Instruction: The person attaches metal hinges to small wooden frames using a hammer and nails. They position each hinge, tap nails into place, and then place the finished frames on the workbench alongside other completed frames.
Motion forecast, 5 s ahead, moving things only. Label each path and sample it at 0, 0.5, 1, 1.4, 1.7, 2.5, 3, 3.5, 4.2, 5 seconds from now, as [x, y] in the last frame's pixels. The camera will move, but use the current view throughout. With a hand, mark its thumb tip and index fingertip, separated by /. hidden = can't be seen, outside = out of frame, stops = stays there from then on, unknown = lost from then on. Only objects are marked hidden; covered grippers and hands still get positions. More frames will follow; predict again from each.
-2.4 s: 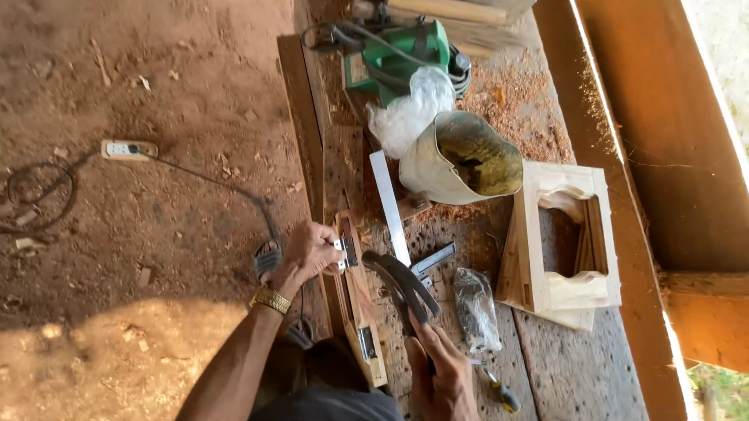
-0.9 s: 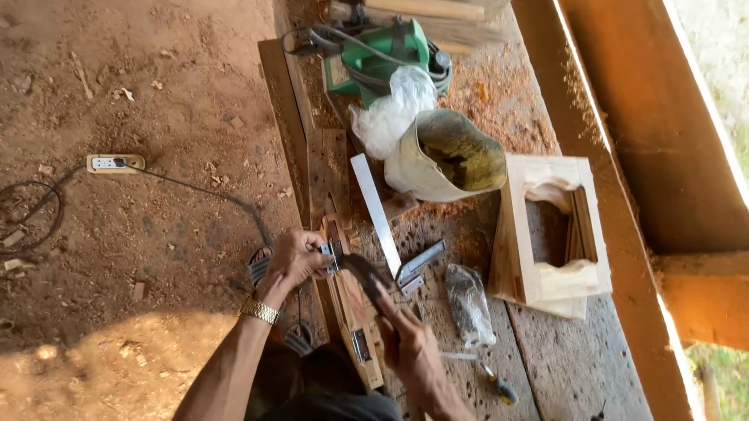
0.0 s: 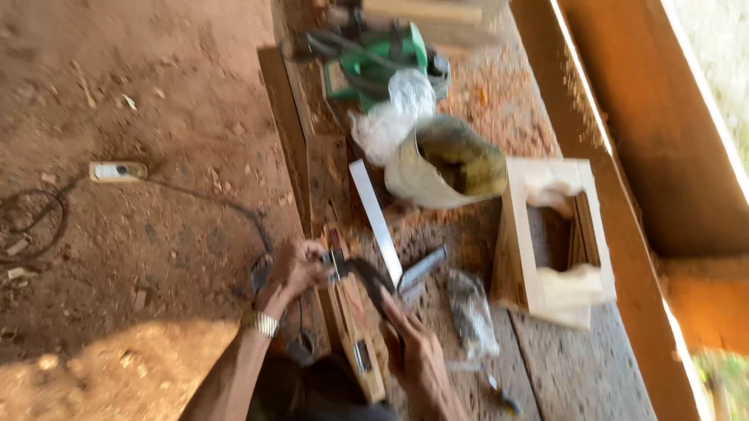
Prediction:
claw hammer with dark handle: [384, 302] [395, 299] [423, 333] [505, 411] [513, 407] outside [551, 419] outside stops
screwdriver with black and yellow handle: [501, 395] [501, 395] [501, 395] [501, 395] [501, 395] [501, 395] [501, 395] [494, 366] [359, 278] [363, 277]
left hand: [338, 264]/[327, 267] [337, 269]/[322, 271] [339, 266]/[325, 266] [342, 257]/[330, 260] [349, 256]/[342, 256] [354, 264]/[340, 265] [348, 270]/[336, 270] [357, 256]/[345, 270] [352, 271]/[349, 277] [350, 272]/[343, 277]
right hand: [387, 326]/[384, 301] [392, 338]/[392, 309] [421, 364]/[436, 334] [485, 410]/[506, 391] outside/[521, 414] [498, 419]/outside [521, 417]/[555, 400] [480, 365]/[487, 354] [359, 281]/[359, 264] [369, 284]/[372, 267]

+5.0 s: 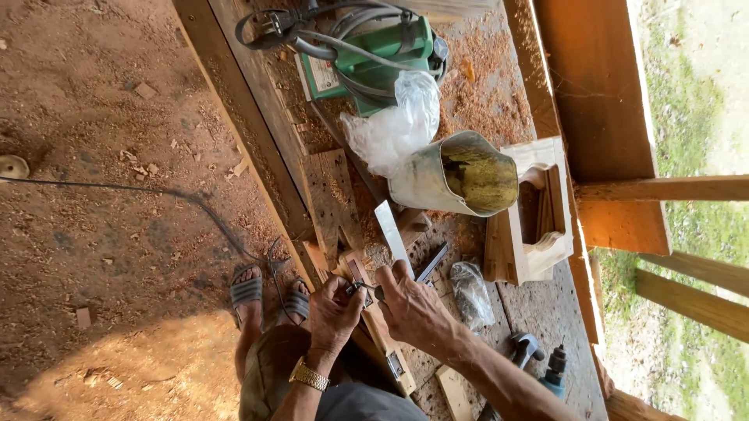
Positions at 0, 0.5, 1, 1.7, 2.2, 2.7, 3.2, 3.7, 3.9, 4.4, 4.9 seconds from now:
right hand: [382, 295]/[384, 278] [380, 292]/[384, 292] [384, 297]/[382, 300] [391, 302]/[386, 296] [390, 316]/[384, 297] [391, 302]/[376, 295] [400, 302]/[384, 294] [385, 288]/[382, 292] [392, 312]/[385, 294] [395, 293]/[389, 296] [405, 291]/[395, 284]

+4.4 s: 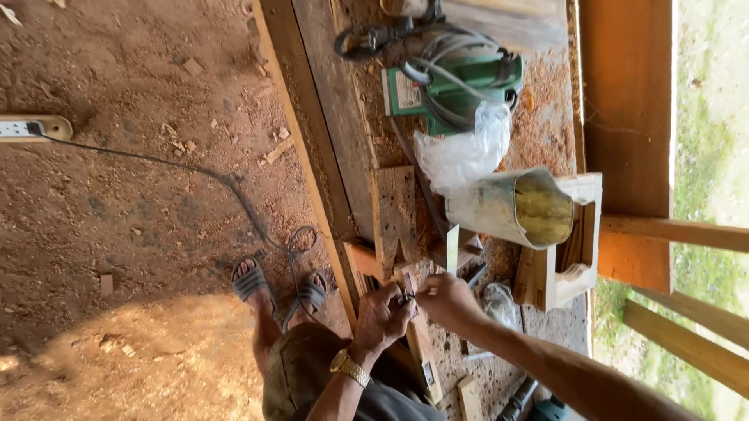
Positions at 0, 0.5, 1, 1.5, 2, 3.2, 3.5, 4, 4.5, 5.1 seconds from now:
screwdriver with black and yellow handle: [421, 296] [419, 297] [428, 298] [414, 301] [426, 299] [410, 296] [414, 298] [406, 297] [411, 297] [419, 292]
right hand: [429, 299]/[423, 301] [437, 298]/[429, 290] [422, 296]/[418, 299] [424, 307]/[425, 304] [429, 311]/[424, 297] [422, 299]/[416, 299] [412, 299]/[416, 299] [415, 302]/[413, 301] [417, 296]/[414, 285] [421, 303]/[417, 302]

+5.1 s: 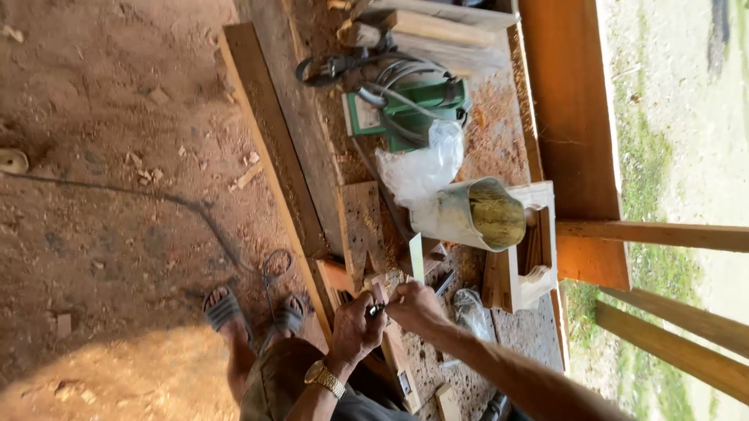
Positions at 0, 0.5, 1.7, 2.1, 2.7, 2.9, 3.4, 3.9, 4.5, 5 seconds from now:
screwdriver with black and yellow handle: [392, 305] [382, 310] [417, 342] [420, 346] [424, 353] [426, 356] [430, 356] [408, 345] [410, 344] [403, 353]
left hand: [377, 314]/[374, 314] [376, 317]/[375, 306] [390, 296]/[377, 304] unknown
right hand: [395, 316]/[391, 316] [391, 308]/[382, 304] [409, 345]/[412, 331] unknown

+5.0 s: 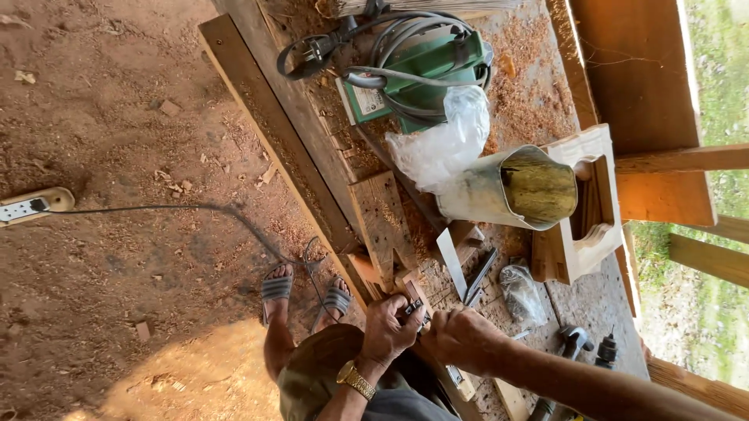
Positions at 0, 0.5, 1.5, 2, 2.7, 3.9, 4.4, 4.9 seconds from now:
left hand: [421, 307]/[413, 316] [423, 309]/[410, 319] [417, 311]/[408, 322] [416, 310]/[403, 322] [417, 311]/[412, 312] [420, 308]/[402, 323] [418, 308]/[402, 324] [414, 307]/[395, 321]
right hand: [442, 331]/[443, 329] [442, 329]/[439, 318] [438, 331]/[439, 325] [432, 324]/[433, 323] [434, 319]/[431, 325] [440, 327]/[436, 314] [433, 319]/[438, 326] [436, 328]/[435, 324]

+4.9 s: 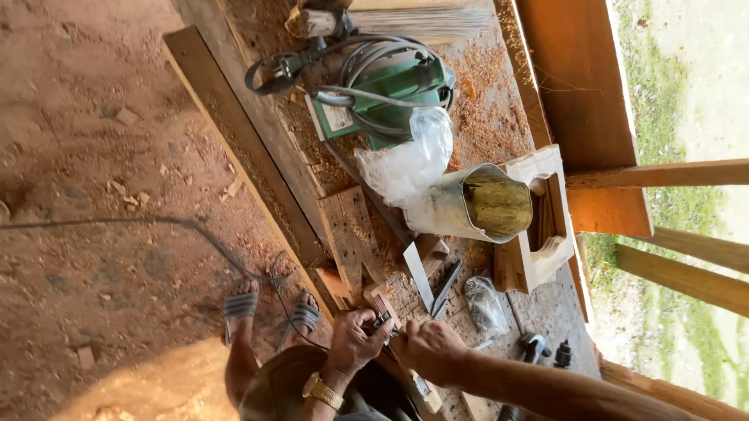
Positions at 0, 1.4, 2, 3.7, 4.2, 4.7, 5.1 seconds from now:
screwdriver with black and yellow handle: [401, 336] [391, 338] [397, 333] hidden hidden hidden [383, 315]
left hand: [388, 320]/[370, 335] [384, 321]/[373, 330] [388, 317]/[377, 324] [388, 314]/[383, 315] unknown
right hand: [410, 340]/[410, 335] [398, 343]/[404, 340] [400, 329]/[403, 330] [395, 370]/[400, 354] unknown

